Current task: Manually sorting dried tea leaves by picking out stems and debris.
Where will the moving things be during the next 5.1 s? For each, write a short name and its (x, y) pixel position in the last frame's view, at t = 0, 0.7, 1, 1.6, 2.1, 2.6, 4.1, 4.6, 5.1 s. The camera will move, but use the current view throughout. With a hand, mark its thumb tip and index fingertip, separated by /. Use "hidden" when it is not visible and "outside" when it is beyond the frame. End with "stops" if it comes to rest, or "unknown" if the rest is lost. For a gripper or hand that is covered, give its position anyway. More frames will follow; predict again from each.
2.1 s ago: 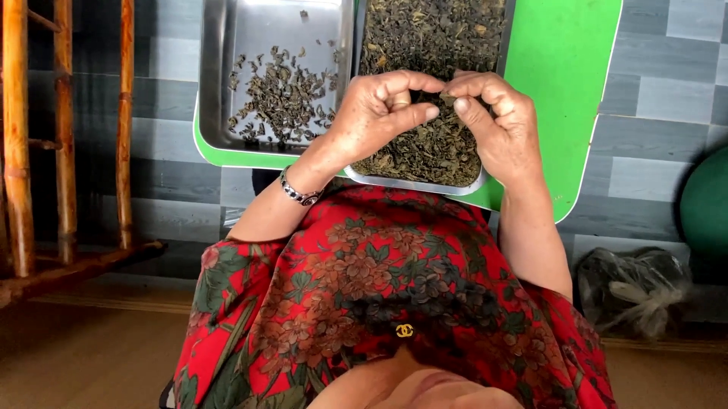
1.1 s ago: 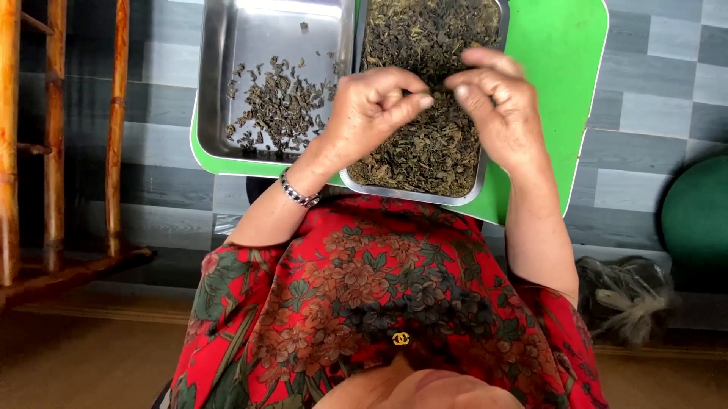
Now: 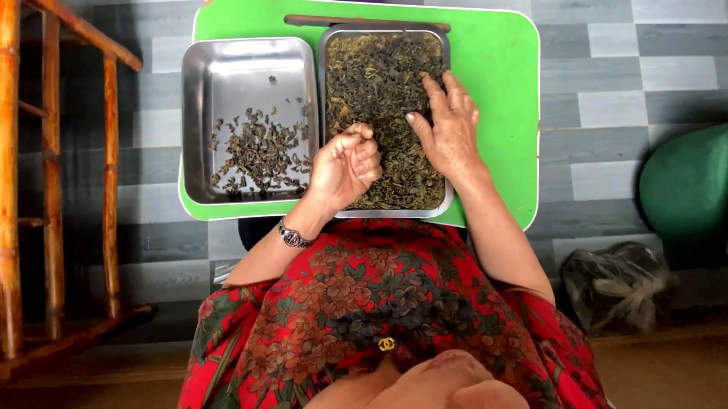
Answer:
left hand: (360, 141)/(366, 137) (358, 142)/(367, 135) (358, 142)/(368, 135) (355, 140)/(368, 136) (357, 140)/(369, 138) (360, 145)/(370, 137) (360, 146)/(371, 140) (373, 108)/(389, 126) (398, 114)/(408, 128)
right hand: (411, 116)/(428, 75) (402, 120)/(420, 83) (397, 124)/(417, 85) (396, 126)/(410, 87) (399, 125)/(409, 86) (390, 130)/(402, 88) (396, 139)/(385, 117) (342, 190)/(388, 95) (339, 161)/(381, 67)

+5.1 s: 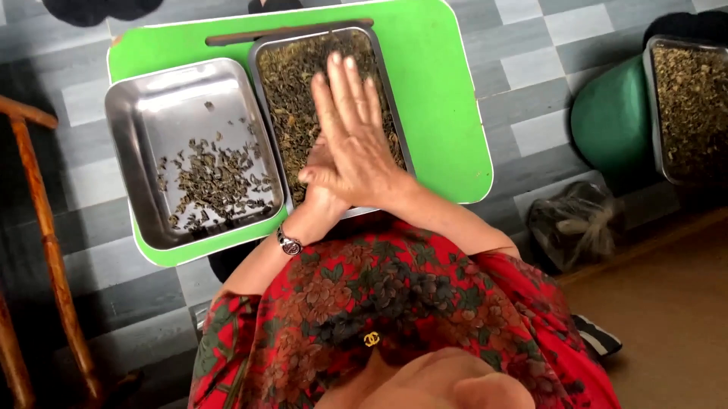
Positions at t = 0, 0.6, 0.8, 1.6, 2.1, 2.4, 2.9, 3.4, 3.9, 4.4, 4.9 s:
left hand: (347, 118)/(360, 129) (309, 162)/(315, 167) (309, 176)/(314, 178) (392, 154)/(394, 149) (386, 171)/(385, 160) (379, 166)/(384, 149) (362, 159)/(386, 140) (353, 150)/(366, 138) (368, 156)/(374, 149) (372, 166)/(401, 153) (393, 165)/(410, 149)
right hand: (302, 177)/(320, 77) (307, 178)/(318, 77) (307, 189)/(312, 92) (327, 168)/(331, 86) (336, 152)/(326, 160) unknown

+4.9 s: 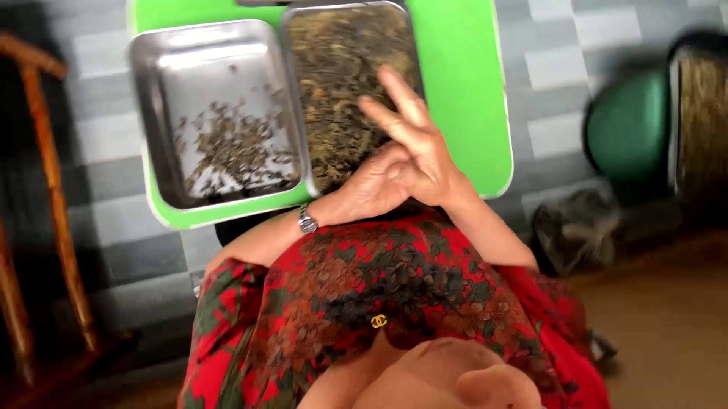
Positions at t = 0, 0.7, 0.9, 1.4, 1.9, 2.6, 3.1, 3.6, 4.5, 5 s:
left hand: (415, 152)/(433, 138) (404, 157)/(413, 157) (383, 141)/(375, 126) (244, 105)/(197, 67) (368, 140)/(370, 130) (380, 121)/(371, 119) (368, 115)/(371, 109) (370, 103)/(374, 90) (311, 114)/(313, 87) (256, 111)/(257, 92)
right hand: (393, 170)/(365, 101) (379, 181)/(359, 102) (421, 84)/(411, 58) (397, 107)/(399, 104) (391, 139)/(387, 123) (411, 110)/(411, 104) (420, 99)/(422, 95) (394, 117)/(396, 118) (400, 102)/(398, 97) (379, 86)/(381, 88)

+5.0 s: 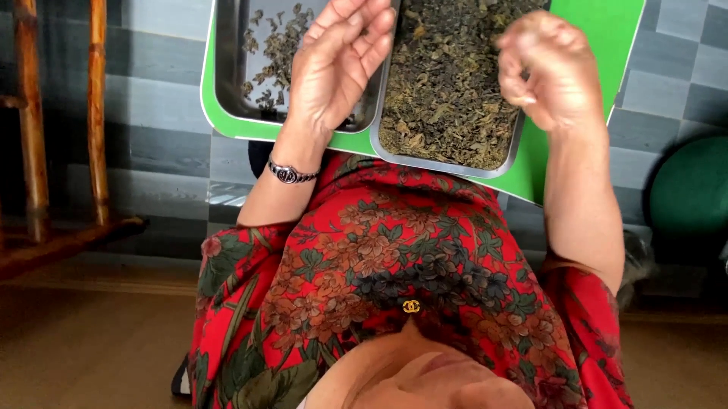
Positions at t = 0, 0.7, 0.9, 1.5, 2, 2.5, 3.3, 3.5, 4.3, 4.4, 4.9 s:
metal tray full of dried tea leaves: (457, 68) (457, 68) (457, 68) (457, 68) (461, 80) (463, 62) (484, 59) (484, 59) (484, 59) (484, 59) (465, 48)
left hand: (358, 22)/outside (360, 27)/(369, 2) (366, 30)/(375, 4) (366, 28)/(375, 6) (366, 32)/(376, 12) (372, 32)/(380, 7) (382, 45)/(392, 21) (380, 42)/(391, 17) (316, 18)/outside (323, 25)/outside (384, 59)/(380, 20)
right hand: (508, 39)/(510, 43) (479, 42)/(482, 47) (505, 39)/(491, 46) (481, 88)/(490, 93) (471, 176)/(455, 177) (449, 166)/(463, 174) (453, 169)/(455, 159) (453, 166)/(454, 157) (358, 70)/(343, 25) (380, 71)/(373, 19) (435, 142)/(450, 128)

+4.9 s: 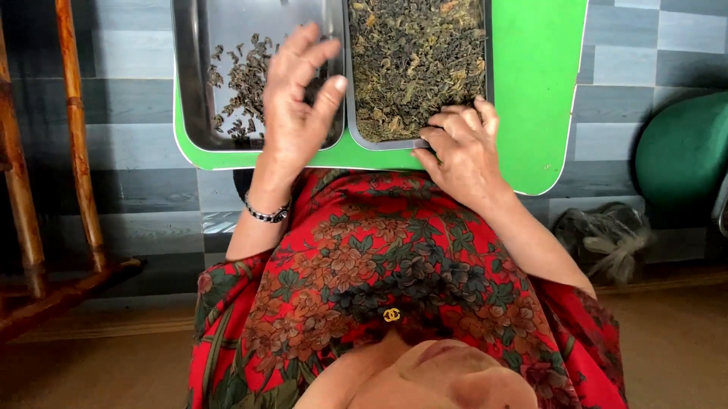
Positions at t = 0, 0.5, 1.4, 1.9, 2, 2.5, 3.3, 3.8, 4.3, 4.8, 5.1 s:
metal tray full of dried tea leaves: (419, 59) (421, 68) (429, 80) (425, 75) (428, 80) stops
left hand: (343, 81)/(333, 46) (384, 104)/(387, 78) (400, 140)/(410, 76) (414, 122)/(426, 92) (411, 116)/(417, 88) (399, 80)/(408, 49) (405, 115)/(397, 123) (406, 84)/(410, 83) (383, 89)/(397, 65) (373, 65)/(382, 47) (390, 76)/(400, 54)
right hand: (411, 149)/(422, 135) (407, 161)/(419, 154) (418, 162)/(422, 151) (444, 174)/(427, 165) (437, 186)/(432, 167) (448, 94)/(426, 93) (438, 131)/(447, 121) (485, 89)/(487, 83) (418, 101)/(423, 108) (410, 83)/(409, 73) (413, 96)/(413, 85)

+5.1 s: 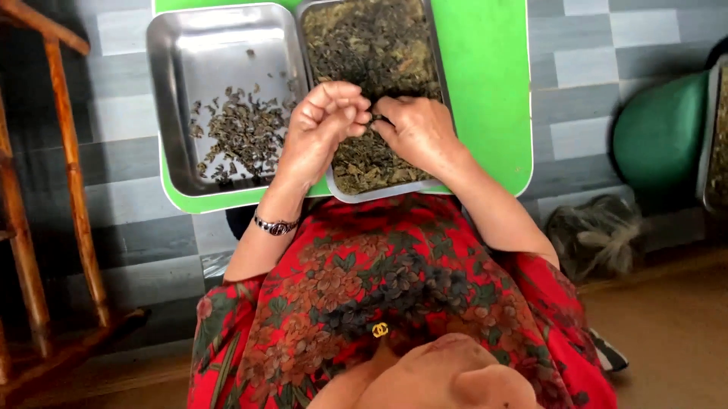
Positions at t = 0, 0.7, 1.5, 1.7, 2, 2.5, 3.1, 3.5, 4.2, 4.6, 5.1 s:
dried tea leaf with stem: (374, 117) (389, 123) (394, 120) (395, 123) (395, 125) (402, 128) hidden hidden hidden hidden hidden
left hand: (352, 109)/(358, 90) (365, 116)/(374, 102) (362, 114)/(371, 103) (392, 131)/(395, 108) (402, 137)/(399, 116) (403, 135)/(405, 113) (274, 100)/(272, 97) (323, 113)/(303, 81) (383, 139)/(387, 101) (380, 139)/(383, 107) (378, 141)/(382, 108)
right hand: (379, 123)/(378, 114) (398, 121)/(396, 124) (402, 111)/(406, 122) (401, 117)/(404, 125) (401, 120)/(404, 124) (406, 120)/(410, 127) (303, 99)/(290, 69) (435, 71)/(447, 49) (436, 125)/(415, 108) (453, 92)/(453, 87) (419, 96)/(422, 90)

